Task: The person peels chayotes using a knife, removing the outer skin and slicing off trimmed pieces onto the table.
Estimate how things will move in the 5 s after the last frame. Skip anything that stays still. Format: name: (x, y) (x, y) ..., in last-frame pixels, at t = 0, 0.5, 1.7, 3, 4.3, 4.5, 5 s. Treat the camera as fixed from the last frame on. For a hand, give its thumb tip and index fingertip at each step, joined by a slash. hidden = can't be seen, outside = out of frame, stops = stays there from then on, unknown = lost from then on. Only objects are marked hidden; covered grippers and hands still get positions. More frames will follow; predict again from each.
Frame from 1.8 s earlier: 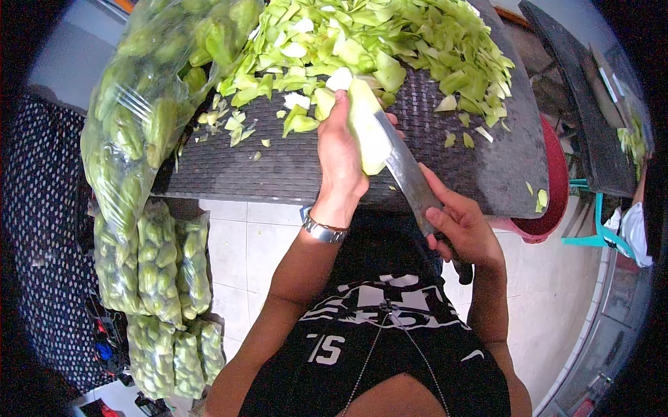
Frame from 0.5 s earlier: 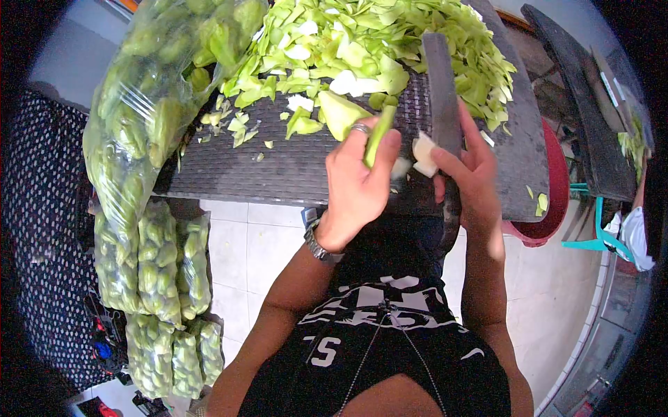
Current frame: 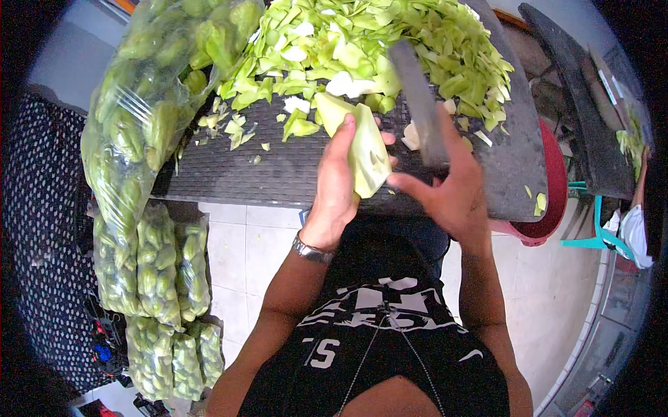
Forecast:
large knife with black handle: (426, 125) (402, 115) (444, 128) (541, 214) (373, 178) (368, 176) (375, 140)
peeled chayote half: (368, 152) (387, 168) (376, 173) (560, 167) hidden hidden hidden
peeled chayote half: (334, 112) (334, 112) (334, 112) (355, 122) (357, 129) (372, 132) (384, 145)
left hand: (342, 116)/(377, 122) (374, 123)/(396, 130) (369, 140)/(388, 145) (359, 113)/(319, 108) (329, 100)/(348, 93) (340, 99)/(359, 95) (350, 107)/(367, 105)
right hand: (400, 177)/(440, 104) (392, 160)/(418, 122) (457, 110)/(464, 124) (573, 168)/(558, 164) (378, 213)/(408, 134) (373, 206)/(406, 133) (389, 183)/(406, 122)

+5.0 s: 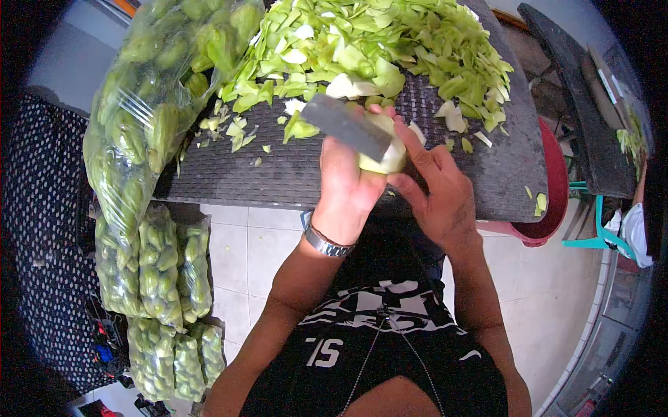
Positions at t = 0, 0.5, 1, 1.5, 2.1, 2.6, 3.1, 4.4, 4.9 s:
large knife with black handle: (374, 141) (443, 139) (404, 193) (397, 198) (389, 190) (437, 182) (421, 195) (420, 194) (457, 187)
peeled chayote half: (382, 146) (351, 136) (337, 129) (343, 129) (361, 147) (303, 129) (354, 124) (378, 130) (353, 135)
left hand: (349, 109)/(365, 106) (311, 104)/(351, 88) (287, 104)/(339, 101) (287, 105)/(344, 102) (293, 130)/(363, 121) (255, 109)/(298, 96) (322, 99)/(365, 92) (338, 106)/(391, 108) (343, 117)/(361, 119)
right hand: (388, 184)/(404, 123) (445, 146)/(439, 134) (425, 228)/(413, 189) (420, 233)/(408, 194) (408, 221)/(401, 182) (449, 220)/(447, 184) (428, 222)/(431, 170) (428, 223)/(427, 175) (452, 196)/(464, 157)

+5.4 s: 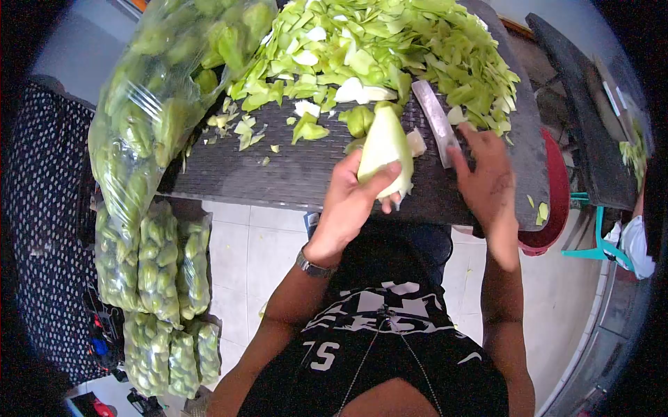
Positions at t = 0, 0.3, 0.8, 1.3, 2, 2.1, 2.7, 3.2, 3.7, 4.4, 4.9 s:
large knife with black handle: (446, 144) (450, 152) (450, 152) (454, 157) (454, 154) (454, 154) (454, 153) (457, 159) (484, 141) (455, 156) (432, 187)
peeled chayote half: (385, 153) (445, 197) (560, 200) hidden hidden hidden hidden hidden hidden hidden hidden
whole green chayote: hidden hidden hidden (221, 36) (218, 44) (217, 47) (217, 66) (255, 121) (343, 161) (375, 193) (378, 191)
left hand: (400, 165)/(399, 157) (438, 206)/(431, 192) (218, 70)/(205, 74) (228, 46)/(213, 50) (243, 44)/(199, 48) (242, 51)/(200, 54) (240, 63)/(200, 72) (223, 117)/(234, 108) (299, 143)/(347, 139) (361, 177)/(392, 170) (405, 206)/(396, 170)
right hand: (459, 146)/(469, 119) (455, 175)/(461, 160) (574, 208)/(572, 201) (470, 184)/(484, 169) (461, 183)/(479, 166) (461, 182)/(478, 165) (461, 179)/(477, 164) (468, 183)/(482, 170) (474, 166)/(480, 155) (459, 179)/(469, 167) (432, 219)/(453, 165)

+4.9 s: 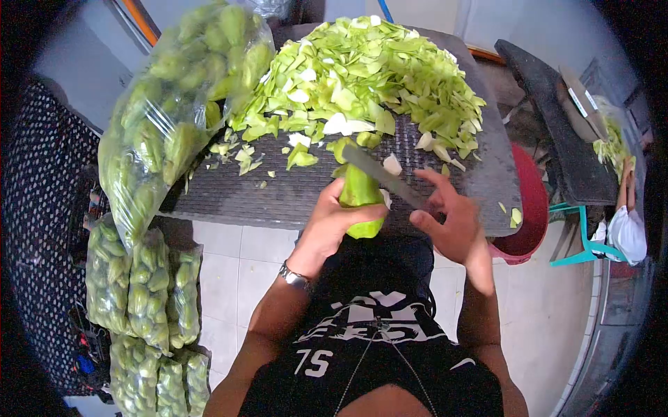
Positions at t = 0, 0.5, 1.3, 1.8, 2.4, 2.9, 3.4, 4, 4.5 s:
large knife with black handle: (405, 193) (380, 205) (406, 140) (409, 143) (411, 139) (381, 178) (387, 169) (391, 141) (382, 179)
whole green chayote: (361, 200) (379, 180) (372, 169) (346, 145) (365, 159) (377, 157) (377, 163) (357, 163) (374, 169)
left hand: (384, 210)/(375, 184) (387, 209)/(380, 181) (387, 165)/(379, 146) (317, 124)/(352, 129) (365, 161)/(383, 146) (388, 178)/(363, 139) (393, 195)/(373, 153) (375, 161)/(358, 143) (387, 187)/(369, 152)
right hand: (407, 218)/(423, 176) (391, 230)/(402, 160) (421, 149)/(421, 143) (421, 151)/(430, 169) (420, 150)/(432, 163) (383, 194)/(406, 173) (393, 180)/(417, 167) (404, 154)/(425, 162) (390, 189)/(413, 173)

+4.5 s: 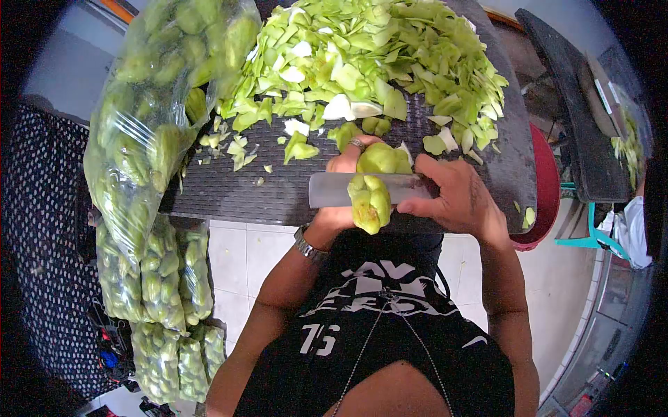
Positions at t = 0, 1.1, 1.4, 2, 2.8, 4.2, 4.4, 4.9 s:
large knife with black handle: (391, 190) (399, 174) (390, 184) (394, 176) (404, 147) (416, 163) (417, 160) (414, 154)
whole green chayote: (382, 169) (376, 160) (385, 163) (375, 178) (371, 177) (382, 177) (383, 166) (373, 163)
left hand: (397, 191)/(376, 147) (345, 126)/(389, 147) (357, 133)/(397, 141) (351, 140)/(390, 162) (340, 144)/(388, 164) (365, 141)/(391, 136) (365, 143)/(387, 140) (362, 136)/(387, 138)
right hand: (400, 206)/(427, 181) (406, 196)/(426, 136) (392, 209)/(415, 124) (402, 196)/(406, 138) (425, 168)/(426, 134) (420, 189)/(432, 161) (421, 186)/(437, 167) (413, 184)/(425, 153)

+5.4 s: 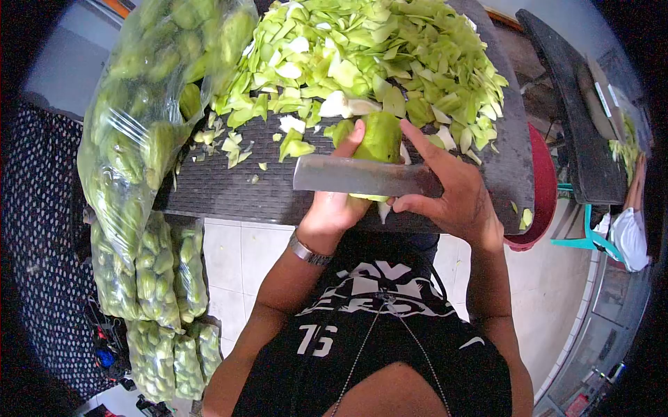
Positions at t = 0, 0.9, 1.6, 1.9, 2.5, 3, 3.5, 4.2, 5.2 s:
large knife with black handle: (388, 179) (382, 187) (410, 163) (466, 129) (385, 188) (384, 184) (418, 137) (392, 171) (408, 152)
whole green chayote: (377, 154) (377, 154) (371, 187) (357, 179) (372, 153) (379, 150) (386, 170) (386, 151) (375, 157)
left hand: (351, 124)/(387, 131) (355, 130)/(389, 130) (350, 147)/(387, 158) (334, 148)/(376, 156) (350, 127)/(382, 125) (358, 125)/(390, 125) (370, 138)/(397, 150) (362, 130)/(393, 131) (350, 128)/(380, 134)
right hand: (394, 210)/(408, 121) (385, 213)/(406, 125) (424, 177)/(430, 117) (472, 148)/(483, 125) (386, 218)/(411, 137) (385, 210)/(409, 132) (420, 161)/(442, 113) (395, 190)/(425, 111) (409, 166)/(429, 109)

